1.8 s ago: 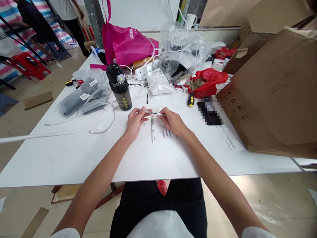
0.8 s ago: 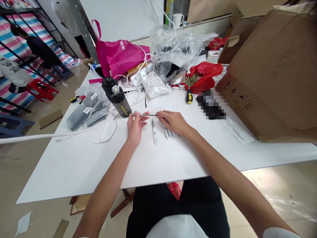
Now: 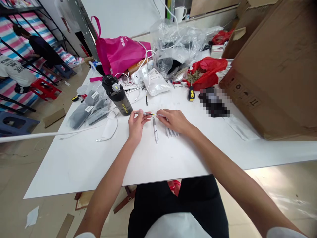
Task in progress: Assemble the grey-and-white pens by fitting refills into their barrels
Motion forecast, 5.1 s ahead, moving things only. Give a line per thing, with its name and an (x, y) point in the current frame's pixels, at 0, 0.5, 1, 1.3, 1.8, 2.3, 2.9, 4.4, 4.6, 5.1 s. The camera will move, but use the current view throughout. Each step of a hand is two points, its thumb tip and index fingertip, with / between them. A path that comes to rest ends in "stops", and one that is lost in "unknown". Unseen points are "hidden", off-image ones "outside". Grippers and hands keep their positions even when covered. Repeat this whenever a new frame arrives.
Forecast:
grey-and-white pen: (152, 115) (152, 117) (153, 117) (153, 116) (152, 116) (151, 116) (146, 116) (164, 112) (181, 109) (187, 108)
left hand: (143, 109)/(142, 114) (154, 115)/(152, 116) (155, 116)/(153, 115) (156, 116)/(153, 114) (155, 116)/(152, 114) (153, 115)/(151, 114) (149, 113)/(150, 112) (155, 116)/(155, 116) (153, 117)/(153, 116) (158, 123)/(156, 120)
right hand: (158, 117)/(157, 117) (155, 120)/(155, 117) (157, 119)/(156, 119) (157, 118)/(156, 118) (157, 118)/(155, 117) (158, 117)/(157, 120) (156, 114)/(158, 117) (177, 93)/(176, 101) (193, 88)/(191, 101) (200, 88)/(199, 101)

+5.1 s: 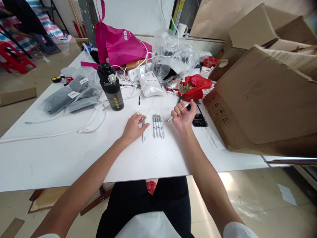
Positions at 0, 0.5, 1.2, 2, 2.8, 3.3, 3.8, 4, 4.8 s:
grey-and-white pen: (179, 112) (172, 113) (162, 127) (162, 130) stops
grey-and-white pen: (144, 131) (144, 131) (143, 131) (143, 122) (150, 117) (142, 113) (143, 115) stops
left hand: (147, 123)/(146, 119) (141, 124)/(144, 119) (144, 125)/(143, 123) (144, 123)/(144, 118) (136, 108)/(139, 107) (136, 107)/(136, 107) (139, 108)/(138, 108) (139, 109)/(139, 108) (139, 110)/(138, 113)
right hand: (189, 99)/(186, 109) (172, 112)/(169, 110) (165, 129)/(162, 123) (164, 128)/(164, 126) (164, 130)/(163, 128) (143, 113)/(143, 116) (146, 116)/(148, 120) stops

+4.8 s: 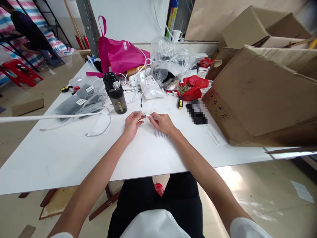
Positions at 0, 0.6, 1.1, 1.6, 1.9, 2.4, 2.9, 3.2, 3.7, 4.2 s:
left hand: (142, 111)/(141, 114) (139, 109)/(136, 115) (134, 107)/(133, 112) (136, 107)/(133, 112) (132, 106)/(130, 111) (148, 115)/(144, 115) (147, 118)/(146, 116) stops

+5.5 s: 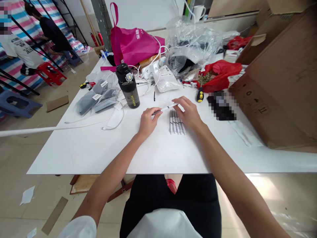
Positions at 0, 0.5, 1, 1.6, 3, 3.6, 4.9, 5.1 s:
grey-and-white pen: (165, 109) (164, 108) (164, 108) (188, 102) (193, 114) (182, 123) stops
left hand: (161, 112)/(162, 111) (159, 111)/(159, 109) (160, 112)/(160, 110) (162, 111)/(161, 110) (164, 116)/(165, 116) (173, 132)/(174, 120) (162, 116)/(164, 115) (163, 117)/(164, 116)
right hand: (175, 106)/(171, 102) (170, 109)/(170, 108) (173, 105)/(172, 104) (200, 85)/(196, 93) (192, 118)/(189, 114) (184, 132)/(180, 123) (198, 99)/(198, 106) (197, 99)/(196, 105)

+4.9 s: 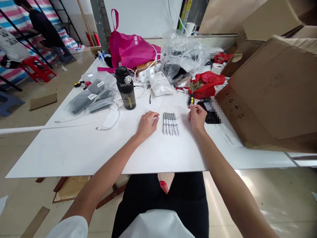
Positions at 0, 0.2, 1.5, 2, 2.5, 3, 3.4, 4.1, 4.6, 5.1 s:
grey-and-white pen: (164, 124) (164, 124) (159, 119) (155, 112) (156, 112) (168, 113) (139, 151) (129, 144) (124, 140) (131, 144)
white tissue: (230, 136) (230, 136) (230, 136) (230, 136) (230, 138) (215, 149) (173, 166) (163, 151) (158, 142) (163, 150)
left hand: (158, 118)/(159, 117) (158, 118)/(160, 117) (158, 122)/(158, 118) (155, 113)/(155, 110) (156, 113)/(158, 111) (176, 119)/(162, 126) (157, 158)/(141, 164) unknown
right hand: (190, 103)/(190, 109) (189, 103)/(188, 109) (181, 111)/(181, 116) (181, 118)/(180, 119) (230, 141)/(235, 136) (229, 153)/(230, 153) (184, 162)/(182, 165) unknown

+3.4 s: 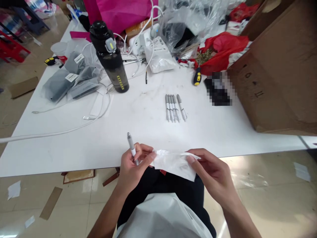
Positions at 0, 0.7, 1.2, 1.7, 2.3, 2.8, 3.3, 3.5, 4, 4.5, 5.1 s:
grey-and-white pen: (133, 149) (121, 142) (113, 137) (121, 142) (143, 142) (159, 107) (166, 88) (157, 97) (158, 99) stops
white tissue: (175, 163) (163, 145) (156, 135) (163, 144) (247, 126) (243, 119) stops

